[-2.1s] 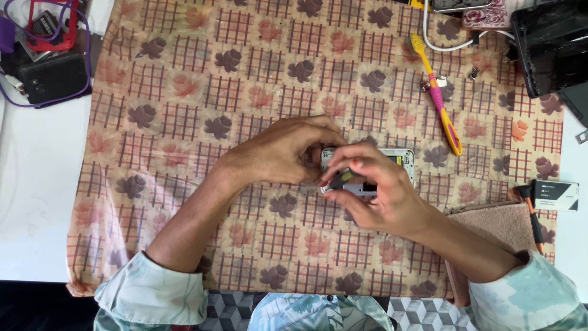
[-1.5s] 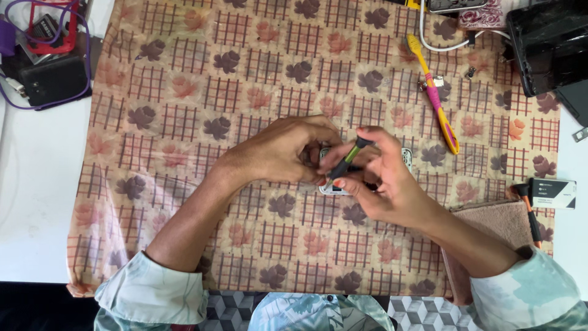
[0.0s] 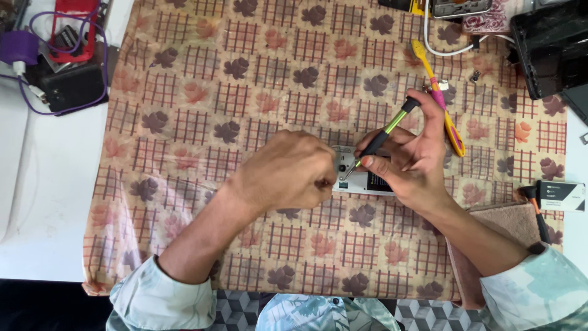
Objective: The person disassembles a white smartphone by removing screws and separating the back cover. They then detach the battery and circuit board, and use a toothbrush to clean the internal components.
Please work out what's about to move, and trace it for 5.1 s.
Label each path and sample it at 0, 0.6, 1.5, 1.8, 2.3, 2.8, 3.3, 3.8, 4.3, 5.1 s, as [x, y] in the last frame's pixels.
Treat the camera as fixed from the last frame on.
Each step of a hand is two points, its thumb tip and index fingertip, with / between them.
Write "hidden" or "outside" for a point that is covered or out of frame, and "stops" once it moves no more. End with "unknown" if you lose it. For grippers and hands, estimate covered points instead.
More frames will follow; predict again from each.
green and black screwdriver: [381, 138] [381, 131] [426, 93] [416, 96] [394, 126] [371, 148] [356, 155] [358, 150] [384, 127] [368, 147]
left hand: [311, 178]/[314, 184] [311, 193]/[304, 199] [314, 154]/[303, 155] [350, 111]/[339, 114] [337, 205]/[330, 147] [340, 205]/[330, 151] [336, 211]/[332, 155] [336, 214]/[341, 146] [332, 197]/[346, 111] [329, 198]/[348, 122]
right hand: [364, 159]/[406, 94] [365, 151]/[407, 88] [411, 103]/[467, 59] [400, 106]/[452, 64] [380, 140]/[429, 93] [358, 161]/[398, 130] [342, 171]/[367, 139] [347, 162]/[371, 131] [376, 132]/[421, 89] [357, 161]/[392, 126]

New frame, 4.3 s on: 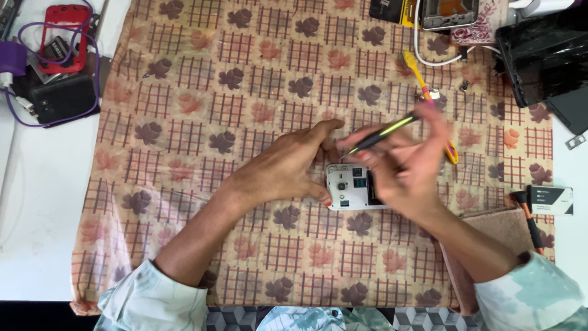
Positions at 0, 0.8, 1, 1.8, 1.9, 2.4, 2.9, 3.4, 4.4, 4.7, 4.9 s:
green and black screwdriver: [379, 135] [363, 155] [360, 156] [351, 156] [352, 155] [354, 153] [356, 150] stops
left hand: [328, 205]/[340, 120] [325, 206]/[342, 130] [324, 204]/[342, 131] [323, 204]/[342, 135] [327, 204]/[343, 128] [310, 170]/[340, 126] [325, 167]/[337, 122] [326, 168]/[336, 125] [322, 167]/[341, 145] [318, 169]/[337, 151] [318, 169]/[338, 150]
right hand: [370, 140]/[413, 98] [353, 169]/[386, 134] [350, 172]/[381, 136] [342, 174]/[362, 137] [343, 173]/[365, 135] [345, 174]/[367, 131] [343, 167]/[371, 125] [345, 171]/[369, 125] [348, 169]/[374, 120] stops

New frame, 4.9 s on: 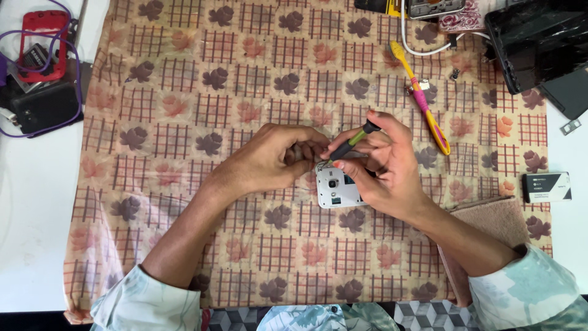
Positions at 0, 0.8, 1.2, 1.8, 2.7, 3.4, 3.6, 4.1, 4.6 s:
green and black screwdriver: [349, 143] [441, 87] [467, 98] [405, 131] [377, 153] [390, 170] [455, 137] [399, 144] [408, 144]
white phone back frame: [360, 183] [360, 183] [358, 184] [356, 178] [353, 179] [353, 180] [355, 178] [350, 173] [354, 172]
black and yellow phone battery: hidden [372, 180] [370, 184] [367, 182] [365, 182] [364, 183] [366, 182] [358, 177] [366, 173]
left hand: [312, 166]/[331, 145] [325, 128]/[324, 122] [330, 215]/[320, 157] [326, 205]/[317, 156] [323, 209]/[320, 158] [322, 210]/[317, 154] [324, 211]/[319, 157] [313, 206]/[312, 153] [327, 204]/[317, 148]
right hand: [341, 164]/[365, 114] [413, 102]/[514, 54] [443, 114]/[531, 59] [396, 141]/[390, 141] [370, 168]/[380, 147] [384, 173]/[391, 161] [450, 131]/[453, 124] [382, 165]/[381, 148] [392, 163]/[387, 145]

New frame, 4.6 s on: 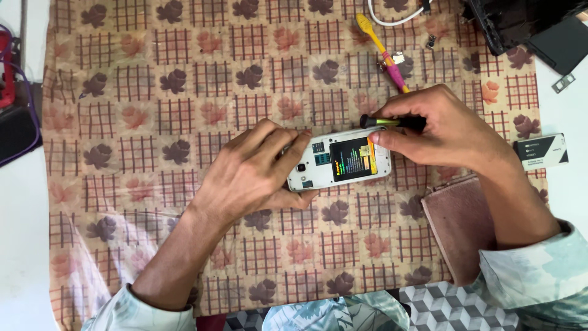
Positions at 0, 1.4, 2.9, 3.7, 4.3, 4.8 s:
green and black screwdriver: [393, 122] [361, 149] [389, 150] [386, 147] [373, 149] [363, 154]
white phone back frame: [337, 160] [339, 165] [352, 159] [350, 157] [332, 142] [327, 138]
black smartphone body: hidden hidden [356, 164] [349, 174] [327, 153] [322, 152]
left hand: [316, 195]/[298, 139] [327, 195]/[302, 150] [302, 162]/[310, 159] [299, 142]/[304, 149] [285, 133]/[298, 138] [279, 122]/[292, 138]
right hand: [378, 144]/[372, 125] [369, 199]/[352, 144] [392, 180]/[369, 160] [387, 183]/[367, 158] [367, 155]/[367, 145] [363, 157]/[354, 148]

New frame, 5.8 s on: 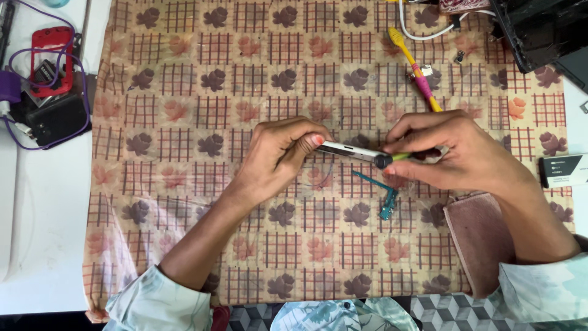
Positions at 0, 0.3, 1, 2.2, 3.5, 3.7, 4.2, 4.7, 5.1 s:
green and black screwdriver: [406, 156] [407, 154] [404, 154] [431, 105] [409, 123] [439, 114] [409, 156] [404, 169] [393, 184]
white phone back frame: [358, 151] [359, 151] [361, 157] [264, 53] [238, 70] stops
black smartphone body: [354, 154] [354, 156] [364, 172] [345, 183] [345, 183] [345, 183] [342, 186] [344, 188] [331, 193]
black and yellow phone battery: hidden hidden hidden [363, 199] [390, 135] stops
teal main circuit board: hidden hidden hidden [329, 175] [321, 143] [314, 128] [319, 138] [325, 173] [315, 176]
teal L-shaped circuit board strip: [387, 193] [387, 193] [387, 193] [387, 193] hidden hidden [370, 166] [366, 168] [355, 176]
left hand: [320, 136]/[330, 138] [324, 139]/[327, 141] [321, 145]/[324, 139] [249, 88]/[212, 62] [328, 158]/[337, 140] [296, 108]/[341, 141] [329, 162]/[333, 111] [327, 194]/[341, 153] [310, 198]/[325, 156]
right hand: [395, 172]/[386, 160] [400, 171]/[389, 162] [391, 177]/[385, 166] [398, 123]/[403, 115] [405, 150]/[404, 120] [406, 129]/[420, 113] [394, 177]/[391, 162] [400, 197]/[393, 173] [385, 208]/[367, 179]

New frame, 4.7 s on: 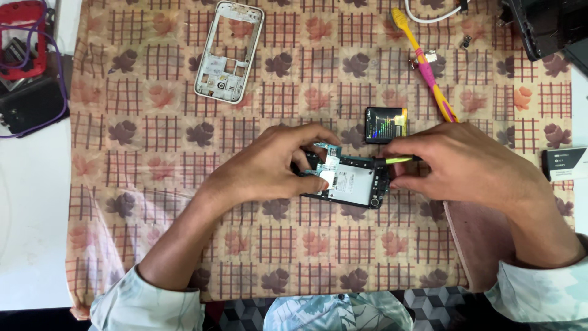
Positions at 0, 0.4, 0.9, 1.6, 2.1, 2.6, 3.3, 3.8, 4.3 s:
green and black screwdriver: [402, 160] [390, 176] [386, 178] [396, 176] [402, 166] [368, 202] [416, 113] [420, 130] [422, 130]
black smartphone body: [342, 180] [328, 186] [319, 194] [332, 202] [332, 202] [334, 195] [335, 184] stops
teal main circuit board: [322, 164] [310, 167] [292, 179] [311, 192] [317, 150] [320, 129] [344, 149] stops
teal L-shaped circuit board strip: [366, 161] [354, 170] [346, 170] [385, 162] [372, 160] [391, 168] stops
left hand: [323, 186]/[338, 143] [306, 190]/[321, 147] [280, 197]/[308, 160] [296, 206]/[313, 183] [309, 162]/[316, 150] [312, 148]/[322, 106] [340, 167]/[351, 130] [341, 165]/[347, 150] [345, 164]/[349, 151]
right hand: [397, 189]/[391, 164] [382, 200]/[365, 170] [373, 211]/[352, 171] [395, 193]/[399, 175] [387, 185]/[372, 153] [356, 224]/[347, 171] [406, 133]/[456, 47] [410, 146]/[421, 117] [413, 137]/[424, 116]

